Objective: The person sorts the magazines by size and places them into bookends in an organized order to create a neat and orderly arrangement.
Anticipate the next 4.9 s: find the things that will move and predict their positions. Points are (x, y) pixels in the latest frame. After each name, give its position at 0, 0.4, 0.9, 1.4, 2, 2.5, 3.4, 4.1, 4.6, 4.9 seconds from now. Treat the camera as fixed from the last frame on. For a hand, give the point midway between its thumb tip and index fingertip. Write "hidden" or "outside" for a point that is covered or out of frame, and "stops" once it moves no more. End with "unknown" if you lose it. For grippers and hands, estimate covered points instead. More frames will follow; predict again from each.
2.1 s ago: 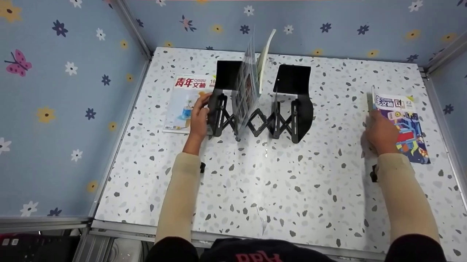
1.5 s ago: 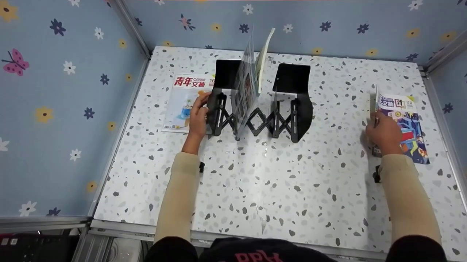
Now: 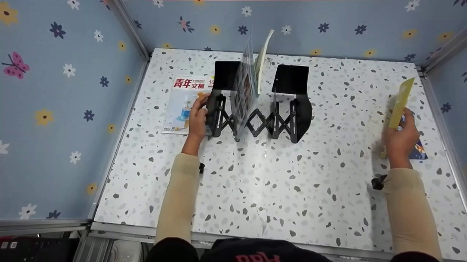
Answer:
purple magazine with yellow back cover: (401, 116) (401, 111) (400, 103) (390, 92) (377, 73) (368, 59) (314, 60) (294, 73) (288, 82) (283, 87)
right hand: (393, 114) (399, 110) (399, 105) (394, 100) (380, 93) (372, 88) (321, 83) (295, 93) (286, 102) (281, 107)

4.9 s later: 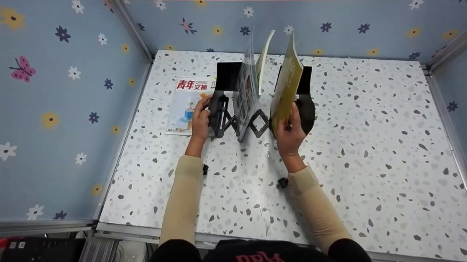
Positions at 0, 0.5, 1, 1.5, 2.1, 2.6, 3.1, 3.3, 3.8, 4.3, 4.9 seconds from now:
purple magazine with yellow back cover: (285, 87) (285, 89) (274, 94) (281, 94) (280, 93) (287, 94) (282, 91) (283, 91) (285, 92) (286, 97) (275, 94)
right hand: (284, 108) (283, 112) (280, 115) (281, 120) (277, 121) (277, 121) (275, 119) (274, 120) (273, 118) (274, 118) (271, 114)

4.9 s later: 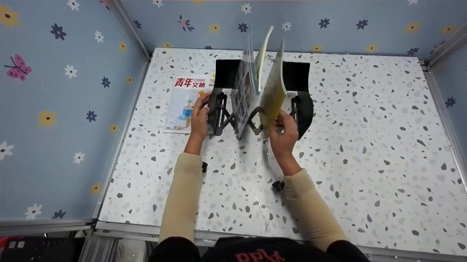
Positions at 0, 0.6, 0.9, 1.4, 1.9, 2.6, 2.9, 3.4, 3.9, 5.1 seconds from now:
purple magazine with yellow back cover: (273, 91) (255, 89) (243, 89) (239, 89) (238, 91) (243, 94) stops
white magazine with red title: (188, 104) (188, 104) (188, 104) (188, 104) (188, 104) (188, 104) (188, 104) (188, 104) (188, 104) (182, 117)
green magazine: (247, 84) (247, 84) (247, 84) (247, 84) (208, 84) (208, 85) (208, 86) (206, 86) (201, 88) (201, 88)
left hand: (203, 97) (204, 97) (205, 97) (201, 104) (207, 100) (208, 104) (206, 104) (204, 104) (195, 107) (174, 109)
right hand: (269, 111) (263, 113) (257, 115) (249, 114) (246, 115) (244, 119) (257, 118) (305, 101) stops

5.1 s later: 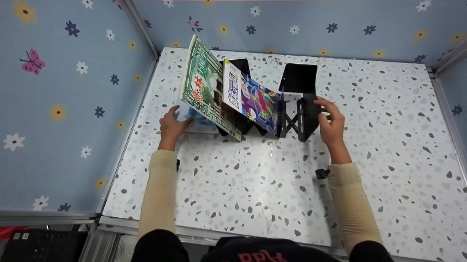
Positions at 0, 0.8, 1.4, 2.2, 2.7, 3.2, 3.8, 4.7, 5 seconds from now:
white magazine with red title: (191, 114) (193, 114) (195, 117) (194, 117) (192, 116) (191, 116) (188, 118) (159, 105) (138, 95)
left hand: (180, 108) (179, 112) (179, 116) (176, 111) (173, 108) (170, 106) (164, 111) (141, 110) (123, 111)

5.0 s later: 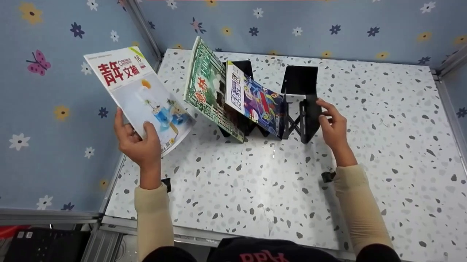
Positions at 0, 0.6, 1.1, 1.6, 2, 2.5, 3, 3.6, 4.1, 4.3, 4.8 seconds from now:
white magazine with red title: (142, 100) (140, 78) (143, 72) (201, 69) (247, 66) (272, 67) (286, 71) (285, 74) (286, 74) (284, 76) (286, 80)
left hand: (127, 113) (142, 123) (154, 131) (197, 120) (235, 107) (262, 99) (275, 97) (280, 100) (281, 98) (281, 97) (280, 102)

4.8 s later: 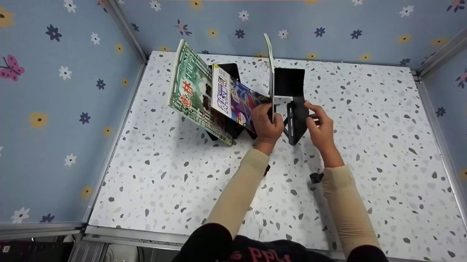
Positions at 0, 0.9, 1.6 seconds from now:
white magazine with red title: (272, 83) (274, 86) (268, 97)

